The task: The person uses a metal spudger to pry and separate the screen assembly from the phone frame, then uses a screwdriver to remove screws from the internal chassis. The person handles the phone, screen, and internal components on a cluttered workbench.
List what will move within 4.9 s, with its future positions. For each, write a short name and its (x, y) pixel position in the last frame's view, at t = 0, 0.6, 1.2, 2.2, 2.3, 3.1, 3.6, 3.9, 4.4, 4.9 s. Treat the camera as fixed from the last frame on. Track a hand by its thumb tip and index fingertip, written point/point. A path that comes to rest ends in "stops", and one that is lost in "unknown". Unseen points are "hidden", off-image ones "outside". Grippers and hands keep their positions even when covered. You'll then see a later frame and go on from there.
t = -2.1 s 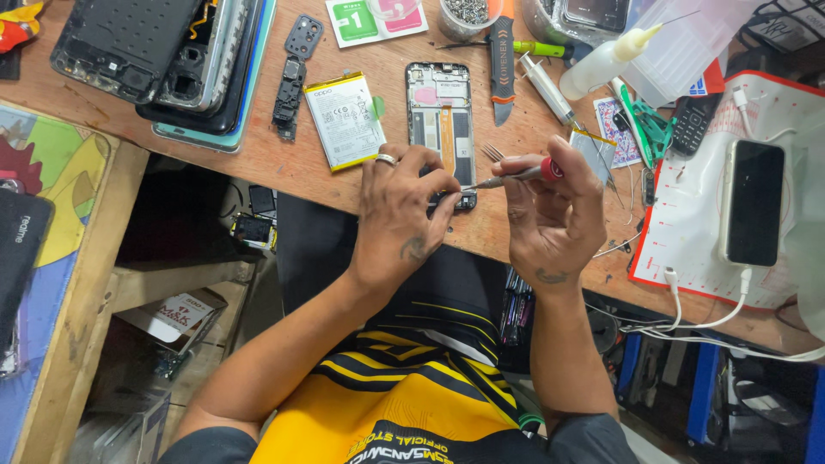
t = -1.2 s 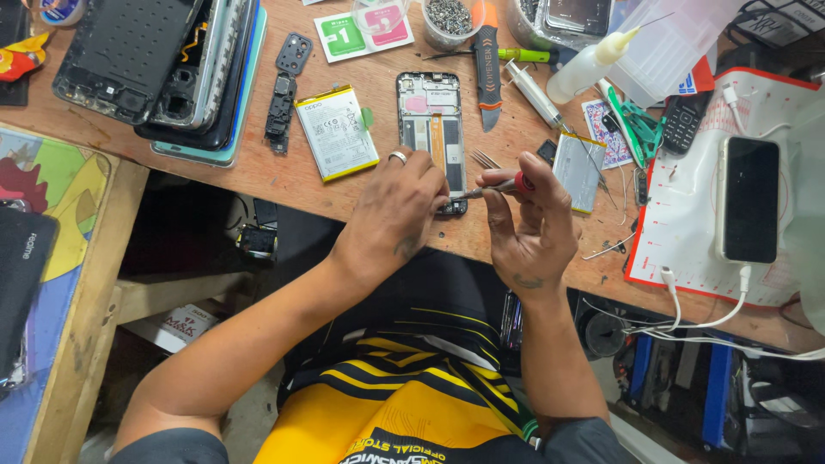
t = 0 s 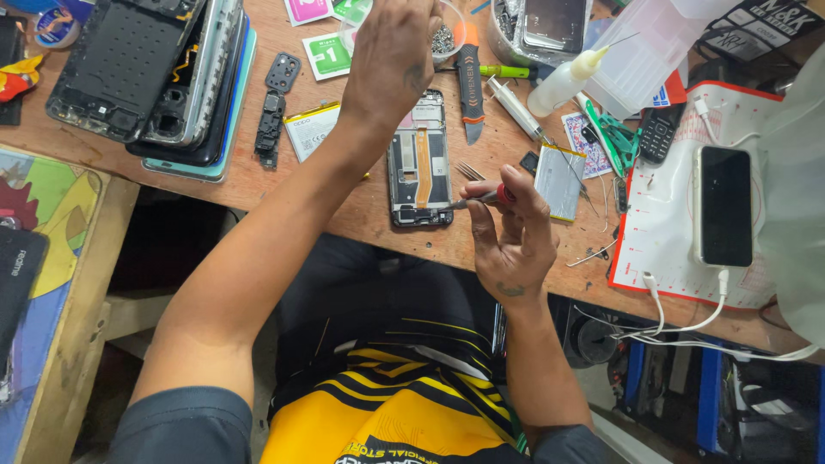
red-capped precision screwdriver: (480, 200) (477, 199) (472, 199) (429, 199) (428, 199) (442, 189) stops
opened phone frame with orange flex cable: (419, 159) (419, 159) (419, 159) (407, 160) stops
left hand: (438, 17)/(431, 17) (440, 21)/(430, 26) (425, 209)/(433, 177) (417, 234)/(427, 183) stops
right hand: (471, 208)/(505, 172) (467, 208)/(501, 173) (461, 208)/(499, 175) (424, 206)/(442, 169) (426, 210)/(442, 171) (431, 205)/(453, 169) (432, 205)/(463, 165) (434, 200)/(471, 159) (439, 199)/(481, 163) (434, 201)/(469, 166)

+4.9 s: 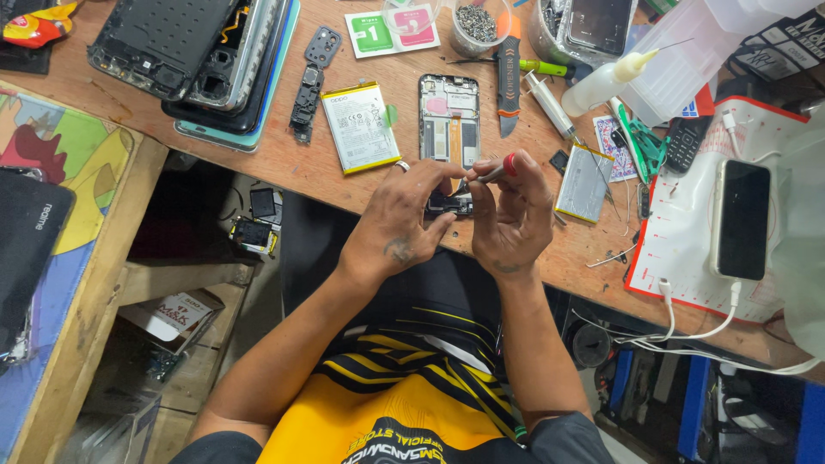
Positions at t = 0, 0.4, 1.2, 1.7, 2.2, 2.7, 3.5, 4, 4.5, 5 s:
red-capped precision screwdriver: (491, 174) (484, 181) (489, 177) (518, 177) (559, 176) (558, 168) (466, 205) (463, 216) (465, 222) (501, 197)
opened phone frame with orange flex cable: (449, 144) (449, 145) (449, 145) (452, 143) (470, 132) (470, 132) (436, 122) (436, 125) (436, 127) (442, 131)
left hand: (453, 221)/(466, 173) (455, 221)/(465, 172) (453, 221)/(462, 174) (460, 208)/(454, 191) (480, 75)/(483, 70) (479, 12)/(492, 2) (427, 202)/(443, 144) (428, 200)/(442, 147) (432, 197)/(443, 150) (441, 201)/(441, 152)
right hand: (474, 187)/(519, 155) (468, 194)/(510, 164) (464, 189)/(518, 154) (497, 186)/(566, 159) (543, 178)/(623, 165) (540, 172)/(617, 155) (454, 187)/(458, 151) (458, 195)/(447, 168) (459, 198)/(453, 178) (473, 179)/(479, 168)

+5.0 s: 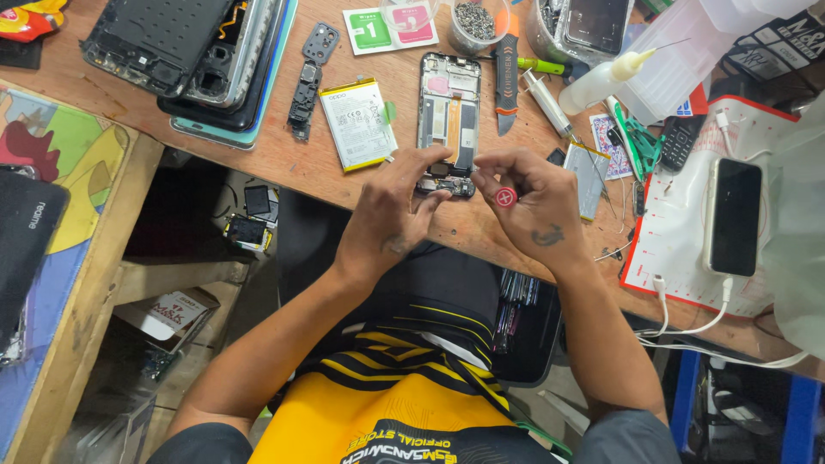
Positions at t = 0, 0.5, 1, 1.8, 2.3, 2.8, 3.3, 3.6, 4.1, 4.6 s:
red-capped precision screwdriver: (505, 195) (503, 208) (499, 202) (506, 209) (471, 210) (514, 129) (503, 130) stops
opened phone frame with orange flex cable: (447, 125) (447, 125) (447, 125) (456, 126) (453, 125) (452, 141) (452, 141) (466, 134) (465, 140) (463, 143)
small black speaker module: (434, 170) (436, 192) (307, 123) (324, 92) stops
left hand: (447, 198)/(447, 149) (437, 206)/(429, 178) (310, 126)/(300, 115) (440, 199)/(443, 168) (438, 195)/(443, 163) (439, 180)/(432, 162) (427, 150)/(423, 123) (438, 169)/(427, 135) (464, 150)/(459, 136) (456, 143)/(451, 150)
right hand: (478, 176)/(483, 166) (469, 191)/(469, 179) (470, 171)/(476, 158) (477, 185)/(487, 165) (454, 191)/(454, 167) (510, 139)/(521, 113) (502, 144)/(516, 127) (480, 158)/(499, 130) (489, 158)/(500, 143) (490, 142)/(498, 139)

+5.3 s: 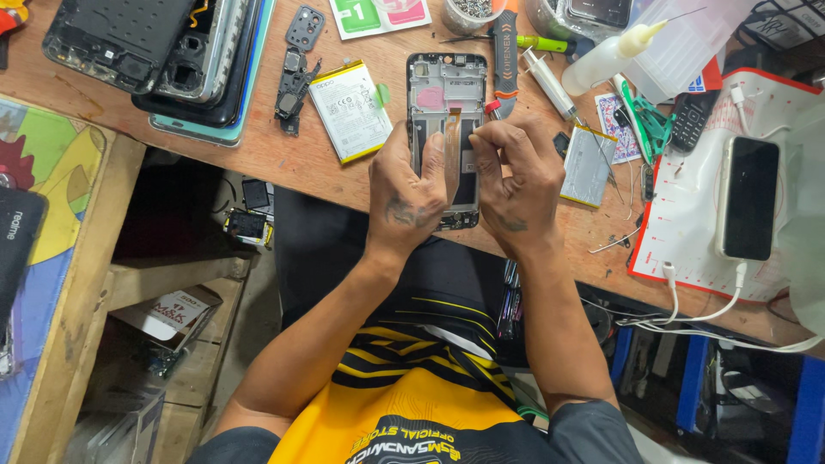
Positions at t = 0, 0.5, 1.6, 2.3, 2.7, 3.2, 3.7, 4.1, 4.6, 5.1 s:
opened phone frame with orange flex cable: (446, 139) (440, 131) (446, 139) (445, 131) (446, 134) (440, 133) (442, 132) (444, 133) (446, 137) (434, 119)
left hand: (439, 134)/(438, 140) (431, 133)/(433, 134) (428, 124)/(440, 135) (428, 127)/(432, 135) (431, 123)/(430, 138) (426, 123)/(428, 135) (428, 125)/(431, 136) (430, 125)/(431, 137) (433, 123)/(430, 139) (417, 109)/(416, 126)
right hand: (473, 135)/(481, 132) (464, 140)/(486, 118) (474, 135)/(480, 132) (462, 120)/(471, 107) (465, 131)/(471, 131) (451, 140)/(460, 130) (448, 135)/(468, 127) (453, 127)/(463, 120) (463, 149)/(461, 144) (456, 198)/(449, 186)

